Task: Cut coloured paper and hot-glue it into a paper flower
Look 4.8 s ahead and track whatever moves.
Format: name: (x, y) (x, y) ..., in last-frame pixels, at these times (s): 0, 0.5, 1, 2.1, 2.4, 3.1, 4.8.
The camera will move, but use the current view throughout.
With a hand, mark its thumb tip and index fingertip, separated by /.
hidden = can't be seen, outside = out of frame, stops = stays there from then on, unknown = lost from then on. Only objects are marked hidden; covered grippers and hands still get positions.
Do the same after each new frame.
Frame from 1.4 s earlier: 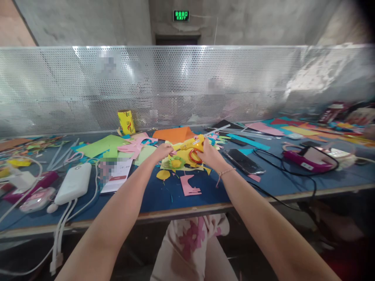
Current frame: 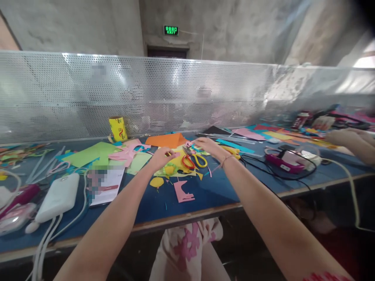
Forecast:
green and yellow paper flower: (169, 169) (169, 169) (169, 168) (170, 156) (171, 153) (178, 156) (173, 151)
left hand: (176, 156)/(174, 158) (172, 157)/(171, 154) (170, 168)/(162, 166) (171, 156)/(168, 151) (175, 154)/(170, 151) (181, 157)/(176, 152) unknown
right hand: (196, 144)/(195, 146) (174, 157)/(172, 154) (181, 150)/(183, 151) (184, 145)/(187, 147) (186, 143)/(190, 145) (183, 146)/(187, 141) (177, 152)/(176, 145)

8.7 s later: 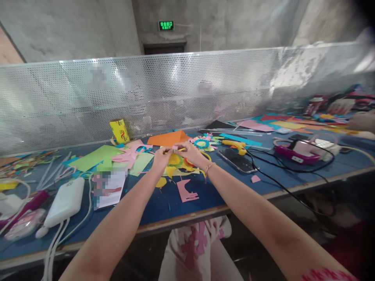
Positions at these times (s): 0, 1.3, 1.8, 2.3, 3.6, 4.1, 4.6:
green and yellow paper flower: (175, 156) (173, 155) (173, 159) (174, 160) (167, 160) (153, 154) (137, 147)
red-handled scissors: (188, 162) (188, 162) (188, 162) (188, 162) (191, 157) (192, 156) (195, 155)
blue paper sheet: hidden (144, 148) (144, 148) (144, 148) hidden hidden (145, 117)
left hand: (174, 149)/(174, 149) (176, 155)/(171, 151) (175, 150)/(172, 151) (179, 157)/(173, 159) unknown
right hand: (175, 151)/(173, 146) (173, 158)/(174, 151) (175, 157)/(175, 151) (175, 157)/(175, 152) (194, 159)/(194, 155) (194, 157)/(195, 153) (195, 158)/(196, 150)

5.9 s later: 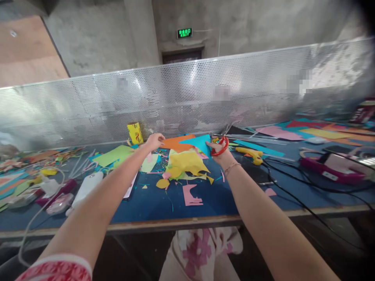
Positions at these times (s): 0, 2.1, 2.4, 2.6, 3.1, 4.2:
red-handled scissors: (220, 145) (195, 153) (195, 153) (194, 155) (209, 152) (212, 161)
blue paper sheet: (199, 144) hidden hidden hidden (192, 161) (183, 158)
left hand: (165, 144)/(164, 140) (140, 125)/(134, 124) (171, 142)/(168, 143) (185, 162)/(180, 164) (178, 165)/(174, 157) (183, 168)/(180, 162)
right hand: (206, 141)/(213, 137) (183, 154)/(191, 147) (182, 152)/(191, 147) (181, 153)/(190, 149) (200, 154)/(210, 147) (204, 165)/(213, 157)

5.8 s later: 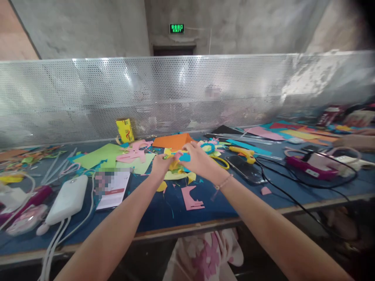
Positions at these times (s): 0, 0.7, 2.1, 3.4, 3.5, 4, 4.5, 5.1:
yellow hot glue gun: (243, 152) (243, 152) (243, 152) (243, 152) (243, 152) (243, 144) (244, 135) (192, 153)
green and yellow paper flower: (175, 164) (182, 177) (181, 180) (178, 178) (174, 178) (175, 184) (174, 184) (172, 182)
small pink paper strip: hidden (181, 164) (179, 165) (177, 162) (175, 163) (177, 167) stops
left hand: (177, 157)/(174, 161) (179, 157)/(180, 157) (178, 159)/(180, 159) (178, 156)/(177, 155) (178, 156)/(176, 155) (181, 157)/(180, 161) (178, 166)/(179, 163) (174, 169)/(173, 163)
right hand: (182, 158)/(181, 152) (179, 159)/(182, 156) (181, 155)/(178, 157) (198, 152)/(192, 150) (205, 149)/(200, 149) unknown

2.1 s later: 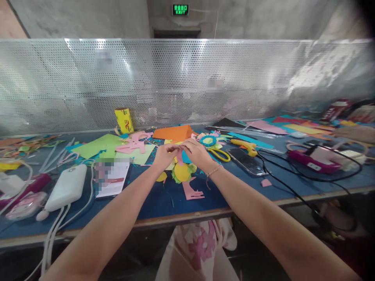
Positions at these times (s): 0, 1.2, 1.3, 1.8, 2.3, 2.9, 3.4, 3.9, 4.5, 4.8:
yellow hot glue gun: (244, 145) (244, 145) (244, 145) (246, 136) (247, 128) (192, 144) (193, 145) (193, 144) (194, 143) (196, 142)
green and yellow paper flower: (182, 172) (178, 170) (175, 170) (175, 175) (174, 175) (172, 173) stops
left hand: (179, 150)/(181, 151) (179, 147)/(177, 147) (179, 147)/(177, 147) (182, 148)/(181, 152) (179, 157)/(180, 154) (174, 161)/(174, 155) (174, 160)/(172, 154) (175, 158)/(172, 153) (174, 156)/(171, 152) (174, 153)/(170, 149)
right hand: (182, 146)/(179, 148) (200, 144)/(194, 141) (207, 141)/(202, 141) unknown

